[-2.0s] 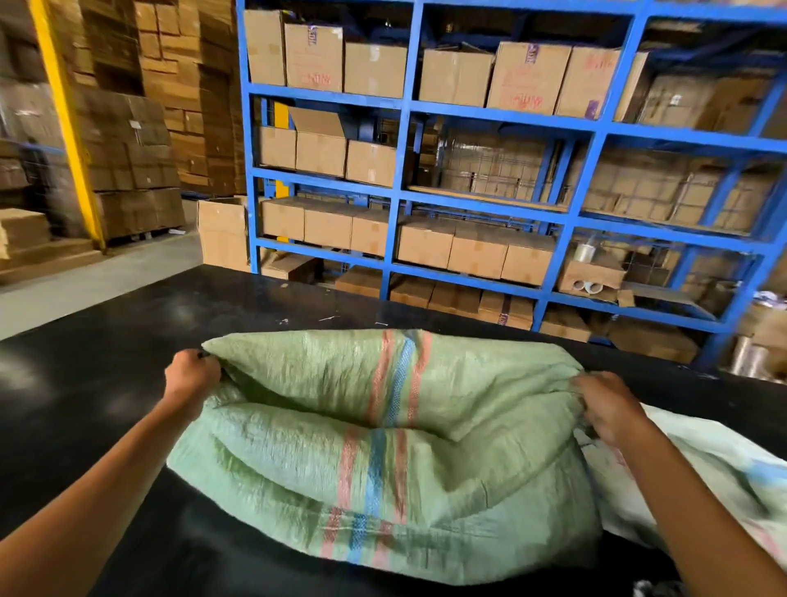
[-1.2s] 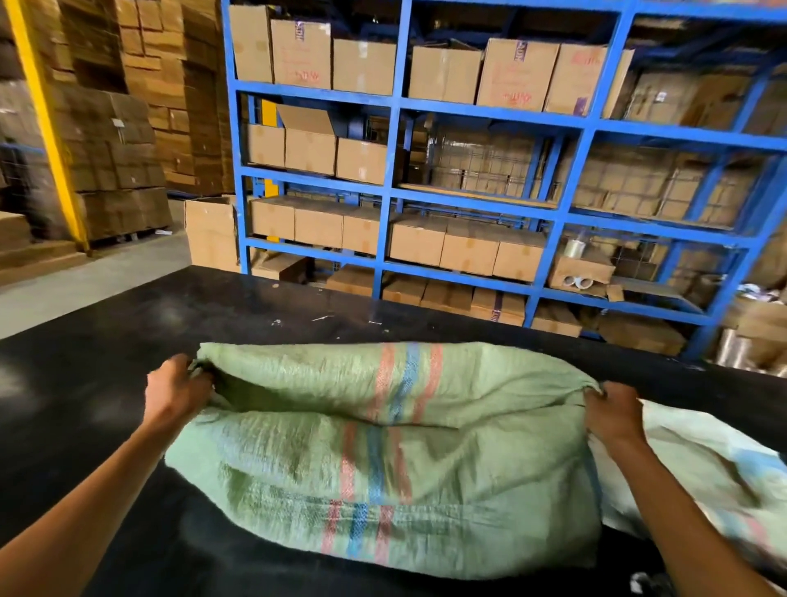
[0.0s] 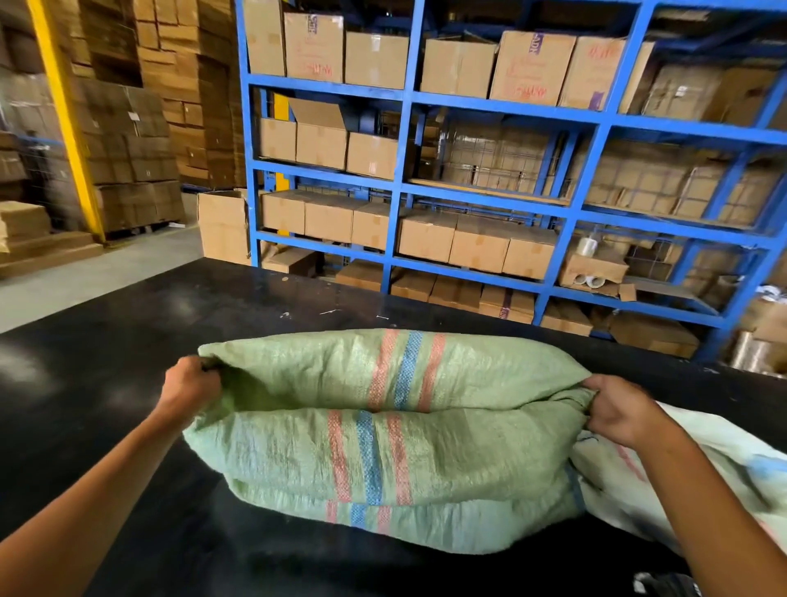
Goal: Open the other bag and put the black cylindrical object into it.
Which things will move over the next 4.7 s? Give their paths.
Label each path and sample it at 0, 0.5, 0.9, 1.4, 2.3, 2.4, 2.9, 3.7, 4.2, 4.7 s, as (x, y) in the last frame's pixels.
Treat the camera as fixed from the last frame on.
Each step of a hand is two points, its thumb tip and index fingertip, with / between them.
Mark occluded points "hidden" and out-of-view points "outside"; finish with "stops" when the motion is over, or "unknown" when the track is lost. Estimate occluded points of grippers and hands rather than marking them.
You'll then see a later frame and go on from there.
green woven sack with stripes: (391, 433) (414, 431) (403, 429) (425, 416) (417, 427) (421, 416) (401, 416) (414, 397) (434, 385) (416, 377)
left hand: (211, 376)/(214, 381) (232, 369)/(238, 366) (229, 369)/(218, 365) (229, 355)/(242, 361) (221, 359)/(228, 367) (223, 353)/(233, 361) (224, 372)/(205, 353) (232, 368)/(230, 360) (201, 338)/(217, 337) (234, 346)/(220, 332)
right hand: (579, 385)/(562, 381) (600, 415)/(605, 398) (582, 398)/(590, 400) (638, 383)/(618, 378) (617, 385)/(603, 386) (631, 376)/(619, 376) (584, 379)/(586, 373) (601, 384)/(613, 375) (670, 353)/(656, 361) (602, 361)/(635, 338)

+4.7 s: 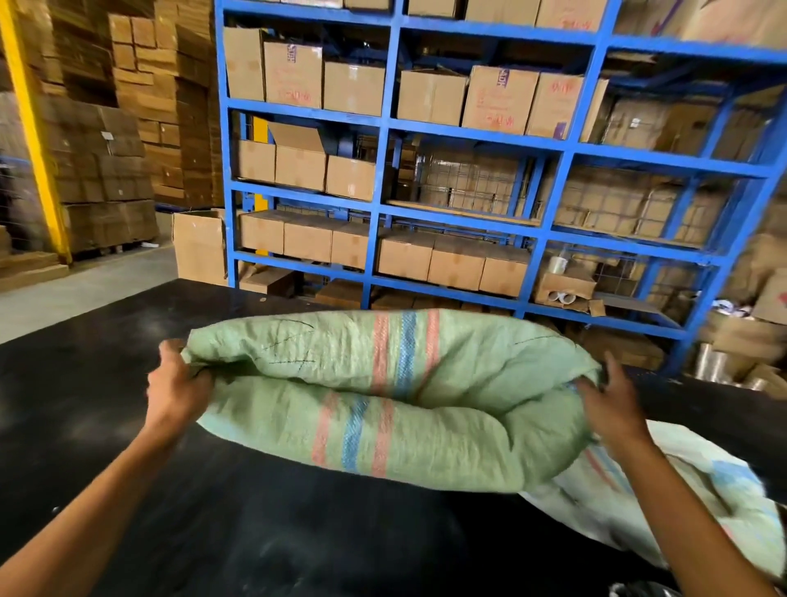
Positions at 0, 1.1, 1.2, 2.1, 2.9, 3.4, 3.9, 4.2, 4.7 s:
green woven sack with stripes: (393, 396) (405, 408) (407, 425) (407, 399) (416, 405) (423, 428) (422, 400) (419, 395) (436, 412)
left hand: (210, 370)/(195, 356) (241, 367)/(255, 368) (242, 362)/(257, 364) (277, 349)/(238, 344) (245, 369)/(215, 365) (240, 373)/(252, 376) (271, 338)/(250, 324) (260, 335)/(279, 334) (289, 362)/(275, 347)
right hand: (569, 375)/(599, 352) (550, 374)/(550, 380) (563, 379)/(547, 385) (541, 348)/(554, 331) (582, 384)/(593, 375) (607, 378)/(606, 382) (586, 366)/(598, 357) (579, 322)/(561, 337) (584, 367)/(599, 353)

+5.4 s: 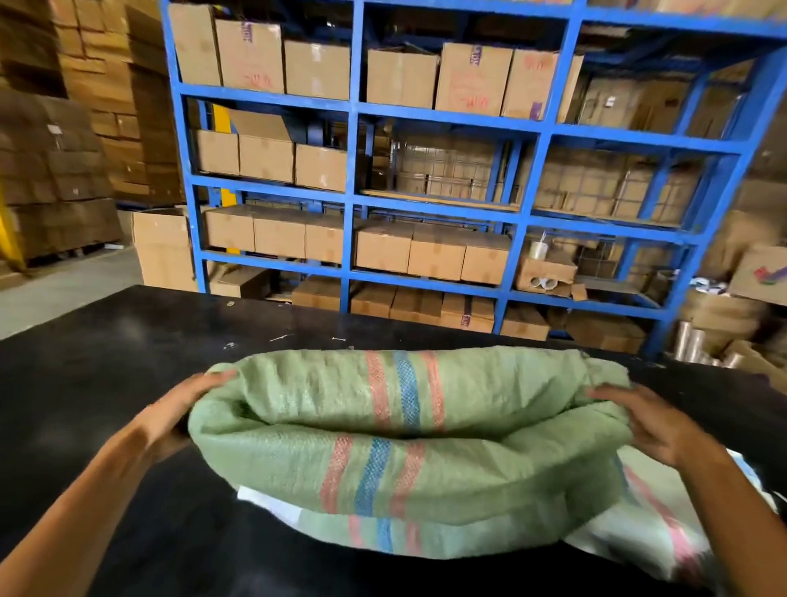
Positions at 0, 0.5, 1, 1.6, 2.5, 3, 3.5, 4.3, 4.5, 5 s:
green woven sack with stripes: (412, 446) (375, 395) (383, 404) (375, 442) (373, 423) (387, 396) (395, 425) (352, 489) (363, 505) (360, 573)
left hand: (245, 375)/(254, 381) (233, 356)/(233, 340) (229, 370)/(218, 360) (162, 389)/(182, 384) (178, 375)/(196, 374) (221, 387)/(193, 368) (211, 411)/(187, 407) (352, 471)/(369, 463) (331, 501)/(349, 468) outside/(297, 573)
right hand: (577, 400)/(572, 384) (533, 368)/(522, 365) (558, 373)/(562, 363) (579, 372)/(566, 374) (563, 359)/(545, 360) (559, 370)/(583, 352) (542, 390)/(555, 383) (375, 464)/(382, 464) (415, 508)/(410, 508) outside

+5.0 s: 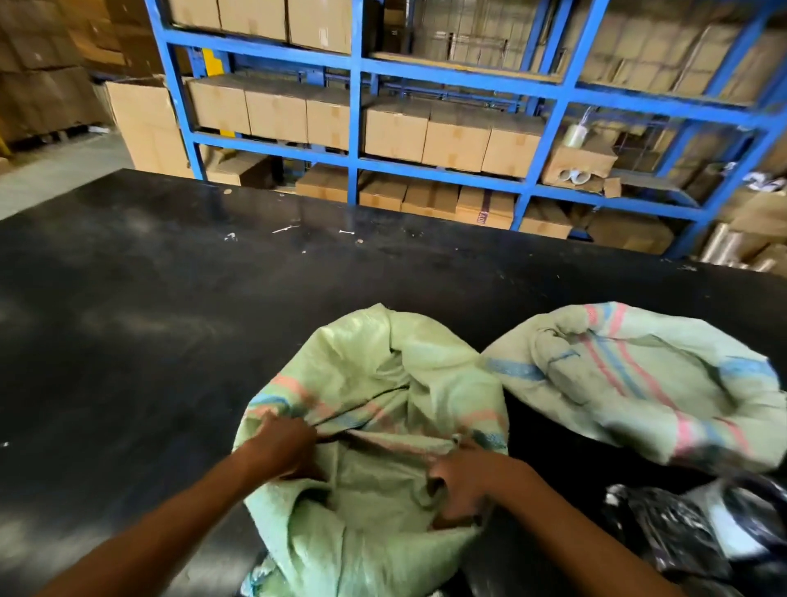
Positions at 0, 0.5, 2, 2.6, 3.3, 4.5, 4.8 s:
green woven sack with stripes: (373, 455) (401, 521) (412, 510) (412, 510) (412, 510) (412, 510) (424, 499)
short black wrapped package: (670, 529) (670, 529) (665, 523) (568, 437) (380, 429) (385, 407) (380, 405)
short black wrapped package: hidden outside outside (639, 532) (423, 388) (439, 418) (455, 424)
left hand: (324, 482)/(313, 450) (340, 462)/(322, 406) (667, 567)/(656, 501) (607, 487)/(546, 432) (381, 438)/(373, 422) (395, 446)/(397, 400) (491, 419)/(487, 391)
right hand: (432, 529)/(437, 502) (463, 558)/(467, 464) outside/(679, 569) outside/(652, 477) (427, 384)/(420, 385) (446, 447)/(454, 427) (558, 424)/(558, 432)

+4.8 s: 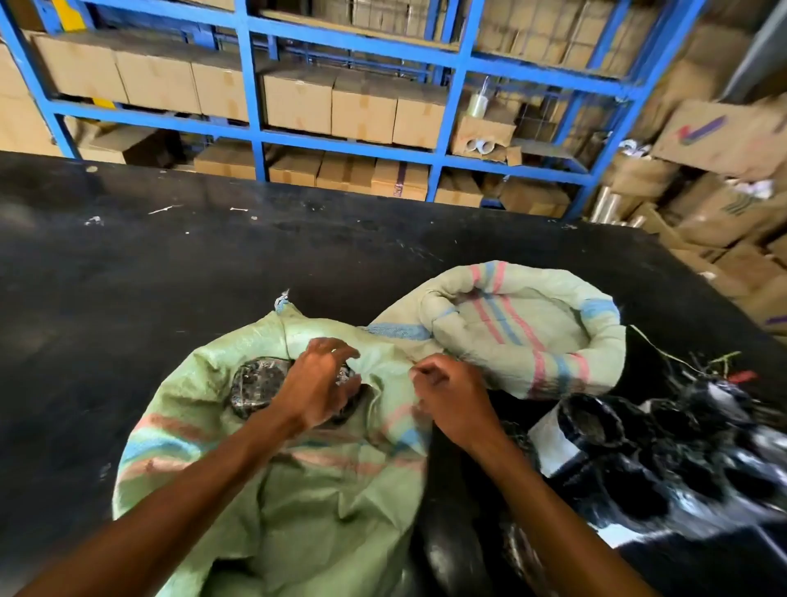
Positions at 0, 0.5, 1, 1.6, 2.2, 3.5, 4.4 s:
green woven sack with stripes: (277, 462) (293, 487) (293, 487) (293, 487) (293, 487) (297, 479) (312, 479)
short black wrapped package: (342, 389) (326, 372) stops
short black wrapped package: (519, 446) (508, 448) (520, 425) (282, 415) (267, 437) (250, 423) (264, 429)
short black wrapped package: (523, 554) (526, 553) (491, 516) (356, 385) (324, 426) (337, 418) (337, 418)
black cylinder with white label: (619, 499) (619, 499) (619, 499) (619, 499) (619, 499) (619, 499) (627, 515)
left hand: (360, 377)/(358, 352) (494, 490)/(506, 436) (509, 475)/(514, 411) (283, 461)/(269, 392) (239, 476)/(259, 417) (317, 444)/(318, 395) (577, 465)/(584, 418)
right hand: (411, 372)/(409, 380) (540, 562)/(524, 503) (508, 550)/(504, 483) (343, 391)/(374, 347) (307, 456)/(325, 396) (369, 529)/(370, 499) (643, 548)/(622, 479)

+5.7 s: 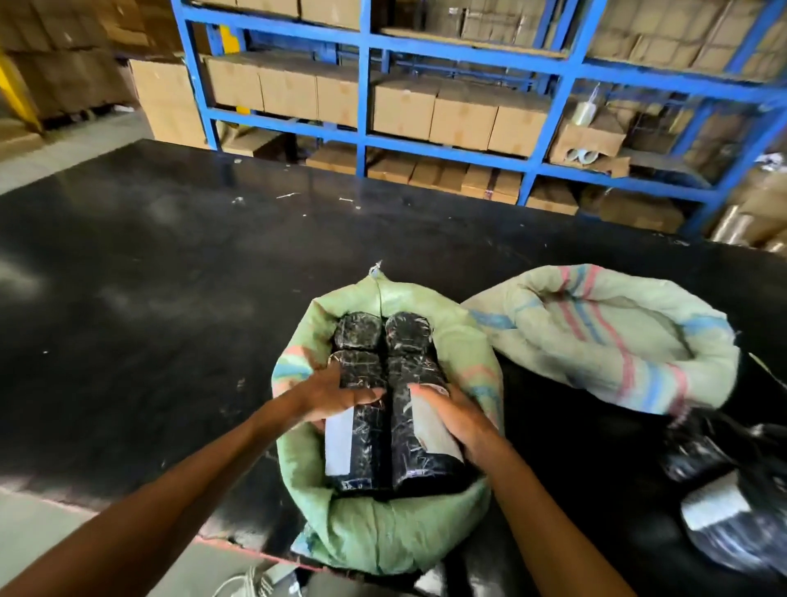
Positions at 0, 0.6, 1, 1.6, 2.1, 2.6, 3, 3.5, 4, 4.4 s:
green woven sack with stripes: (385, 425) (385, 425) (399, 425) (384, 424) (401, 421) stops
black cylinder with white label: (354, 441) (354, 458) (351, 462) (351, 448) (371, 431) (377, 434) (414, 440) stops
black cylinder with white label: (424, 439) (432, 448) (432, 448) (420, 446) (416, 451) (421, 444) (459, 452) stops
black cylinder with white label: (701, 446) (701, 446) (701, 446) (701, 446) (701, 446) (701, 446) (701, 446) (694, 429) (678, 416) (517, 328)
black cylinder with white label: (734, 519) (734, 519) (734, 519) (734, 519) (734, 519) (734, 519) (734, 519) outside outside (628, 368)
left hand: (390, 393)/(367, 381) (372, 398)/(348, 390) (317, 503)/(309, 550) (295, 410)/(273, 402) (376, 427)/(373, 393) (391, 409)/(393, 390) (460, 393)/(463, 387) (694, 439)/(703, 416) (694, 448)/(678, 418) (532, 336)/(531, 305)
right hand: (405, 388)/(412, 388) (351, 405)/(361, 390) (332, 485)/(349, 392) (355, 434)/(380, 386) (379, 408)/(403, 391) (405, 395)/(425, 376) (508, 385)/(499, 394) outside/(767, 432) outside/(761, 435) (618, 351)/(620, 292)

